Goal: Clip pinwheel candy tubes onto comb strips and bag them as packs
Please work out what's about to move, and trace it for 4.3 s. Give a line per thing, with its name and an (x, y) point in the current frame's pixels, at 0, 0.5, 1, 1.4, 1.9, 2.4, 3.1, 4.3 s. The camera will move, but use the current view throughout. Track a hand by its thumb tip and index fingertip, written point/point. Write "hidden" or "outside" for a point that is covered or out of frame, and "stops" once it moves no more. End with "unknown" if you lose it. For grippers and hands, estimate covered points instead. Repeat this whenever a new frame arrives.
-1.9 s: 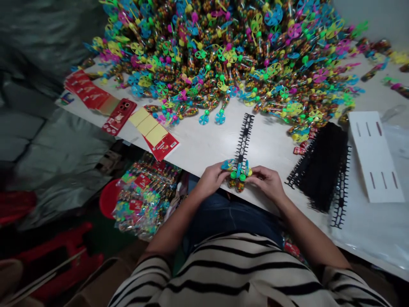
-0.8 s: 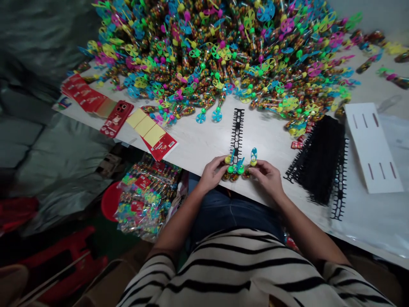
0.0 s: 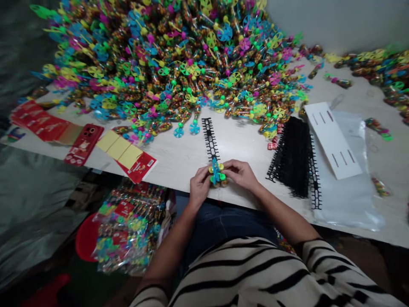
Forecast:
black comb strip: (213, 152) (216, 149) (216, 149) (216, 149) (216, 149) (222, 152) (216, 151) (206, 150)
candy tube with green pinwheel, pink cap: hidden hidden hidden (218, 98) (196, 141) (211, 161) (209, 163) hidden
candy tube with pink pinwheel, yellow cap: hidden hidden hidden hidden (260, 86) (231, 161) (220, 161) (216, 160)
left hand: (211, 174)/(213, 165) (205, 175)/(207, 158) (228, 109)/(233, 107) (223, 104)/(222, 102) (201, 144)/(200, 141) (211, 166)/(217, 156) (210, 167)/(215, 156) (236, 105)/(240, 98)
right hand: (221, 172)/(220, 169) (237, 159)/(233, 157) (253, 94)/(249, 93) (249, 86)/(249, 91) (252, 88)/(255, 92) (224, 169)/(226, 163) (219, 166)/(221, 162) (240, 99)/(239, 101)

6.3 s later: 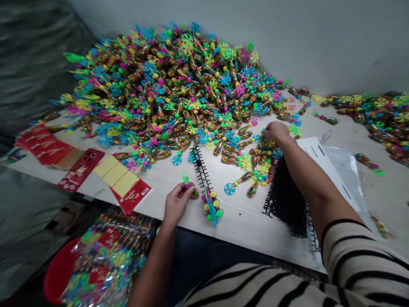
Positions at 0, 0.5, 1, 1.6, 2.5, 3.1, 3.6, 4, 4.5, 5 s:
candy tube with green pinwheel, pink cap: (204, 198) (204, 198) (204, 198) (206, 204) (206, 207) (206, 207) (206, 207) (206, 207) hidden hidden
candy tube with green pinwheel, pink cap: (190, 188) (191, 190) (193, 188) (204, 193) (206, 197) (206, 197) (206, 197) (206, 197) (208, 197) hidden
candy tube with green pinwheel, pink cap: hidden hidden (227, 103) (217, 192) (215, 194) (215, 194) (215, 194) (215, 194) (218, 195) (209, 190)
candy tube with yellow pinwheel, green cap: hidden hidden hidden hidden (185, 134) (182, 146) (188, 180) (192, 185) (206, 189) (199, 182)
candy tube with yellow pinwheel, green cap: hidden hidden hidden hidden hidden hidden hidden (222, 146) (218, 186) (209, 182)
left hand: (194, 188)/(192, 185) (195, 190)/(193, 186) (196, 189)/(195, 185) (204, 198)/(208, 190) (184, 137)/(191, 131) (185, 147)/(185, 145) (190, 181)/(190, 177) (193, 186)/(193, 182) (203, 194)/(206, 185) (194, 188)/(197, 175)
right hand: (263, 132)/(265, 131) (247, 127)/(254, 127) (226, 109)/(221, 107) (214, 197)/(213, 194) (215, 135)/(210, 134) (222, 140)/(219, 141) (223, 143)/(218, 142) (223, 146)/(221, 145) (216, 193)/(212, 187) (225, 182)/(218, 173)

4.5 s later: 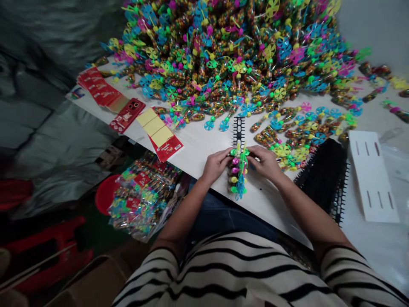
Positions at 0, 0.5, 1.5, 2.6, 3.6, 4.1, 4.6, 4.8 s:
black comb strip: (238, 154) (232, 148) (234, 151) (237, 153) (236, 158) (238, 158) (237, 162) (237, 162)
candy tube with green pinwheel, pink cap: (245, 162) (236, 156) (238, 158) hidden hidden hidden hidden hidden
candy tube with yellow pinwheel, green cap: (233, 154) (227, 147) (230, 147) (232, 159) hidden hidden hidden hidden
candy tube with yellow pinwheel, green cap: (246, 154) (237, 149) (239, 149) (241, 160) hidden hidden hidden hidden
candy tube with green pinwheel, yellow cap: hidden hidden hidden (229, 144) (234, 148) (236, 148) (236, 151) hidden
candy tube with green pinwheel, yellow cap: hidden hidden (305, 115) (255, 139) (244, 146) (246, 145) hidden hidden
left hand: (230, 158)/(235, 150) (223, 150)/(227, 139) unknown
right hand: (245, 158)/(241, 153) (257, 151)/(250, 141) (293, 120)/(289, 118) (247, 147)/(252, 147) (242, 154)/(245, 148) (242, 155)/(237, 150) (231, 101)/(229, 101) (196, 90)/(191, 84)

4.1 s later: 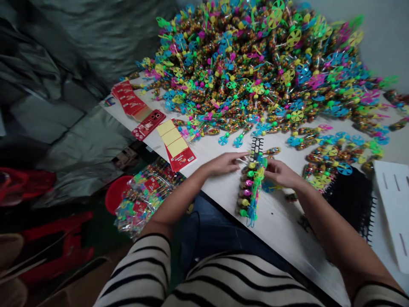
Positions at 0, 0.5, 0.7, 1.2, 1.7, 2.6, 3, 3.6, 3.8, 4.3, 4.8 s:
black comb strip: (253, 177) (252, 181) (252, 181) (252, 181) (252, 181) (252, 181) (254, 183) (251, 186) stops
candy tube with pink pinwheel, yellow cap: hidden hidden hidden (203, 120) (215, 121) (243, 147) (250, 161) (248, 164) stops
candy tube with pink pinwheel, yellow cap: hidden hidden hidden (214, 99) (266, 106) (269, 160) (261, 163) (258, 165) stops
candy tube with blue pinwheel, yellow cap: hidden hidden hidden hidden hidden hidden hidden hidden hidden (263, 109) (244, 135)
candy tube with blue pinwheel, yellow cap: hidden hidden hidden hidden hidden hidden hidden hidden hidden (290, 130) (277, 155)
left hand: (239, 165)/(251, 157) (202, 120)/(208, 115) (202, 121)/(206, 117) (203, 121)/(208, 119) (211, 120)/(217, 118) (245, 147)/(246, 146) (246, 164)/(253, 157) (236, 160)/(246, 152) (234, 133)/(241, 132) (265, 112)/(265, 116) (246, 139)/(245, 135)
right hand: (257, 175)/(252, 168) (250, 119)/(248, 119) (217, 106)/(213, 100) (219, 107)/(210, 103) (258, 109)/(259, 110) (266, 163)/(266, 158) (263, 167)/(258, 162) (274, 161)/(266, 153) (279, 135)/(273, 131) (286, 135)/(283, 133) (271, 160)/(268, 158)

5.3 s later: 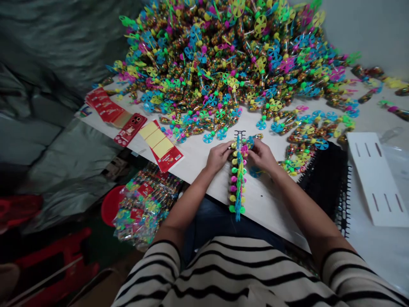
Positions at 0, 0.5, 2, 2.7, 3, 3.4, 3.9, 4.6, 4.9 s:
black comb strip: (239, 173) (232, 172) (237, 173) (235, 174) (235, 176) (236, 180) (230, 182) stops
pinwheel candy tube with green cap: hidden hidden (227, 133) (232, 139) (233, 141) stops
pinwheel candy tube with green cap: hidden hidden (260, 142) (247, 140) (245, 142) (242, 144) stops
pinwheel candy tube with pink cap: hidden hidden hidden hidden hidden hidden hidden (213, 107) (209, 124)
left hand: (231, 150)/(237, 143) (229, 149)/(234, 141) (224, 131)/(226, 129) (232, 143)/(234, 140) (230, 145)/(233, 142) (228, 148)/(231, 146) (219, 144)/(224, 139) (213, 107)/(218, 103) (213, 123)/(213, 127)
right hand: (246, 150)/(242, 145) (240, 151)/(233, 134) (257, 147)/(256, 147) (248, 145)/(245, 139) (246, 146)/(242, 139) (245, 146)/(238, 141) (271, 141)/(266, 136) (235, 113)/(236, 111) (247, 115)/(246, 116)

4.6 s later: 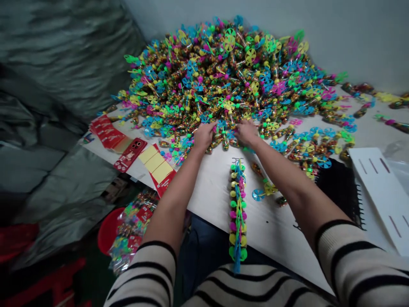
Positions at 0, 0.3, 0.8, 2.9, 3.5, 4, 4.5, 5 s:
black comb strip: (238, 211) (238, 211) (238, 211) (238, 211) (238, 211) (238, 211) (236, 224) (241, 223)
white slotted backing card: (382, 196) (382, 196) (382, 196) (389, 206) (341, 237) (280, 276) (245, 244) (249, 232)
pinwheel candy tube with pink cap: (213, 130) (209, 148) (220, 160) (228, 167) hidden hidden hidden hidden
candy tube with yellow pinwheel: hidden (246, 129) (237, 126) (236, 166) hidden hidden hidden hidden
left hand: (213, 130)/(218, 126) (213, 148)/(213, 151) (223, 160)/(224, 160) (212, 187)/(215, 182) (214, 213)/(218, 208) (221, 209)/(223, 199) (233, 233)/(225, 205) (236, 232)/(225, 204)
right hand: (235, 135)/(236, 132) (246, 136)/(246, 137) (233, 129)/(236, 131) (372, 204)/(379, 208) unknown

